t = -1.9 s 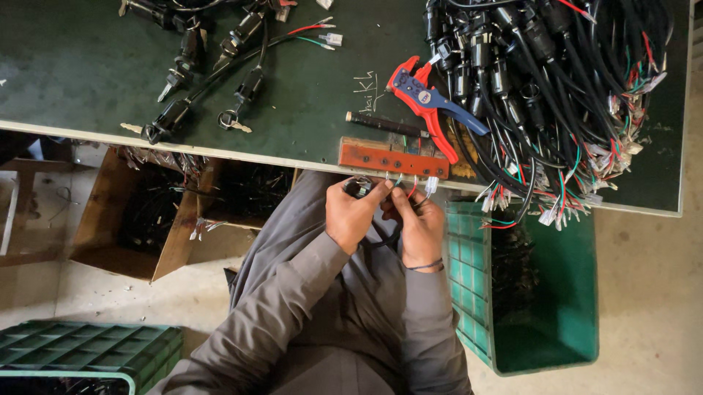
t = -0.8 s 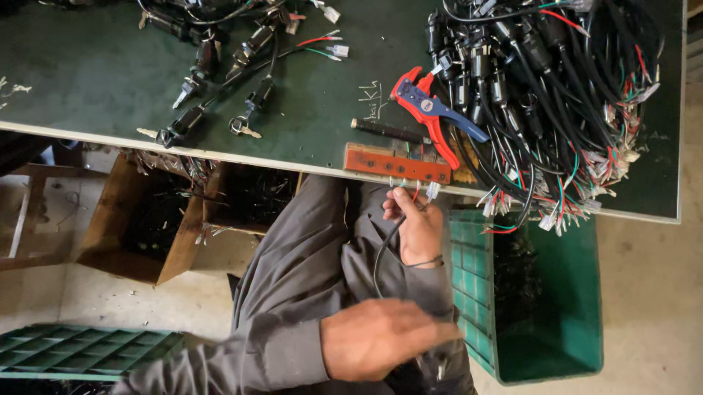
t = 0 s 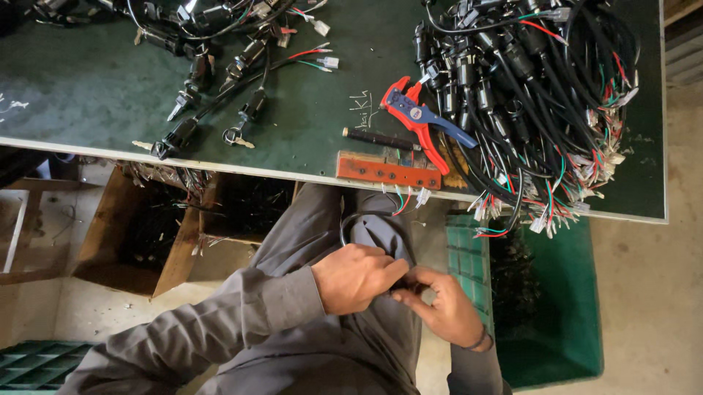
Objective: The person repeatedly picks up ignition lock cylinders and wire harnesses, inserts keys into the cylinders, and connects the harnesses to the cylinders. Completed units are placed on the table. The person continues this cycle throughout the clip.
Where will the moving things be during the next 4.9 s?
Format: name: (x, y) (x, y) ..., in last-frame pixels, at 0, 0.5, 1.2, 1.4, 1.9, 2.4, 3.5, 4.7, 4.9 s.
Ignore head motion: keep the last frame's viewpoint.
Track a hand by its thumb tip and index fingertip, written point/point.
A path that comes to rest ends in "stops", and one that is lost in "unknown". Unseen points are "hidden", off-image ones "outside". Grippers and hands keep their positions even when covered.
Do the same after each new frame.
ignition keys on ring: hidden hidden (498, 273) (432, 269) (425, 258) (437, 279) hidden hidden hidden
left hand: (383, 285)/(392, 272) (380, 284)/(391, 272) (376, 265)/(390, 238) (380, 267)/(396, 239) (373, 275)/(404, 248) (383, 294)/(403, 263) (282, 245)/(253, 232) (43, 80)/(44, 84) (60, 81)/(60, 84)
right hand: (396, 296)/(404, 288) (402, 285)/(400, 281) (464, 276)/(471, 264) (423, 271)/(429, 264) (412, 263)/(412, 255) (415, 276)/(420, 267) (600, 113)/(618, 88) (534, 154)/(599, 126) (537, 155)/(601, 125)

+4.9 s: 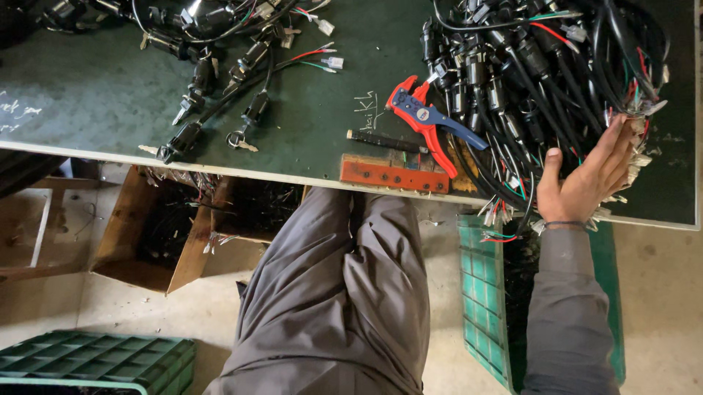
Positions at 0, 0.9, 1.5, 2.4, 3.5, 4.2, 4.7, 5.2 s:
black ignition lock with wire harness: hidden (215, 12) (376, 259) (366, 260) (364, 255) (383, 241) (382, 235) (383, 235)
left hand: (72, 86)/(73, 88) (297, 62)/(290, 48) (384, 268)/(385, 241) (386, 261)/(380, 253) (382, 257)/(382, 251) (392, 219)/(389, 219) (386, 205)/(386, 206) (385, 203)/(385, 206)
right hand: (553, 154)/(623, 122) (393, 257)/(395, 242) (410, 259)/(397, 262) (410, 257)/(410, 250) (389, 272)/(394, 259) (407, 216)/(415, 224) (399, 203)/(408, 209) (398, 204)/(407, 208)

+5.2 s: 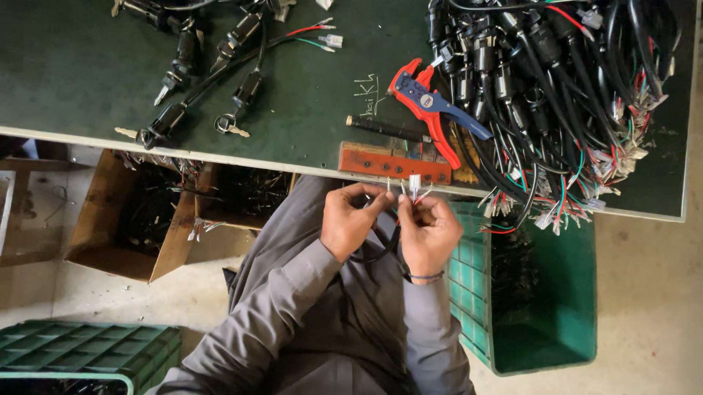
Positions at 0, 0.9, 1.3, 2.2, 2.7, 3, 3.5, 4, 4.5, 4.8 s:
black ignition lock with wire harness: (387, 227) (385, 222) (387, 221) (388, 220) (390, 222) (392, 223) (392, 221) (394, 220) stops
left hand: (390, 193)/(390, 196) (389, 187)/(388, 190) (392, 191)/(394, 200) (397, 192)/(394, 199) (397, 192)/(394, 200) (396, 189)/(394, 202) (397, 188)/(395, 199) stops
right hand: (404, 194)/(413, 199) (406, 191)/(410, 195) (401, 187)/(401, 184) (401, 182)/(406, 181) (422, 195)/(423, 197) (423, 192)/(421, 193) (409, 192)/(417, 193) (428, 184)/(430, 179) (434, 190)/(432, 189) (407, 206)/(402, 204)

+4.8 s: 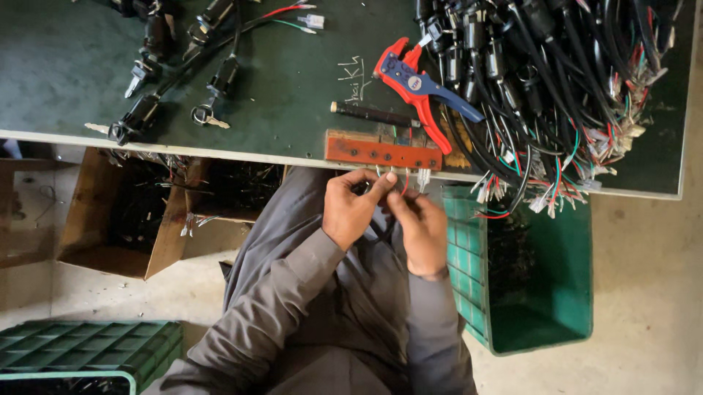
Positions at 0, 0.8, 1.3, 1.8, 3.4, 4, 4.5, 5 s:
black ignition lock with wire harness: (384, 208) (382, 252) (377, 252) (376, 243) (521, 235) hidden hidden hidden
black ignition lock with wire harness: hidden hidden hidden hidden hidden outside (401, 245) (404, 326)
ignition keys on ring: hidden (406, 262) (404, 269) (477, 252) hidden hidden hidden hidden
left hand: (390, 178)/(386, 190) (395, 291)/(406, 251) (383, 291)/(398, 251) (389, 270)/(396, 242) (354, 286)/(342, 242) outside (343, 269)/(366, 247) (352, 367)/(375, 345)
right hand: (397, 198)/(392, 196) (406, 279)/(410, 268) (401, 283)/(405, 260) (494, 251)/(487, 246) (590, 267)/(571, 267) (568, 131)/(576, 125) (447, 247)/(447, 222) (469, 243)/(421, 237)

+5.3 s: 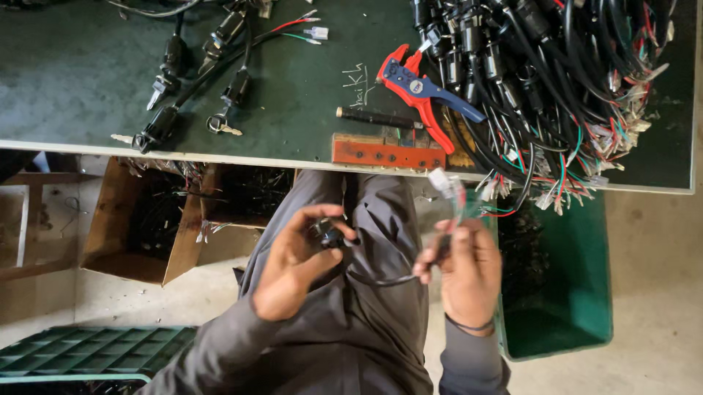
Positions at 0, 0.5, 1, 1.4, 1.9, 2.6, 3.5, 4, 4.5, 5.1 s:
black ignition lock with wire harness: (357, 255) (368, 243) (371, 242) (376, 244) (382, 260) (379, 205) (376, 206) (380, 215) stops
left hand: (345, 258)/(344, 212) (388, 238)/(387, 232) (383, 229)/(388, 217) (390, 231)/(395, 219) (404, 261)/(403, 251) (384, 185)/(385, 186) (380, 176)/(381, 179) (388, 180)/(391, 192) stops
right hand: (464, 234)/(448, 231) (403, 256)/(400, 247) (427, 237)/(416, 230) (435, 241)/(429, 233) (420, 283)/(425, 271) (401, 183)/(410, 192) (403, 178)/(404, 174) (403, 172)/(404, 171) (409, 182)/(413, 185) (424, 184)/(427, 186)

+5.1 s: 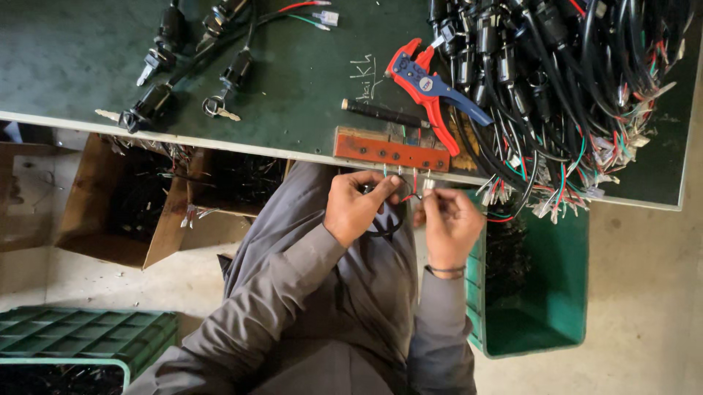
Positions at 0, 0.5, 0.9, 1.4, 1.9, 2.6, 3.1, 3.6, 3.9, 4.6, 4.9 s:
black ignition lock with wire harness: (387, 215) (389, 217) (391, 215) (388, 215) (397, 219) (400, 236) (390, 246) (382, 239) (385, 243) (403, 252) (480, 233)
ignition keys on ring: hidden hidden hidden hidden hidden (424, 236) (426, 244) (484, 250) (427, 255) (438, 261) hidden
left hand: (395, 179)/(397, 191) (397, 181)/(397, 196) (397, 179)/(396, 192) (396, 180)/(395, 193) (399, 257)/(412, 228) (414, 267)/(412, 210) (408, 275)/(399, 249) (395, 267)/(400, 234) (391, 267)/(405, 232) (410, 278)/(424, 242) (392, 285)/(387, 234)
right hand: (431, 185)/(432, 188) (433, 184)/(431, 187) (428, 187)/(428, 191) (426, 189)/(417, 192) (401, 181)/(394, 180) (425, 242)/(429, 236) (424, 252)/(426, 242) (481, 237)/(479, 236) (428, 263)/(437, 251) (450, 249)/(425, 255) (399, 296)/(397, 273)

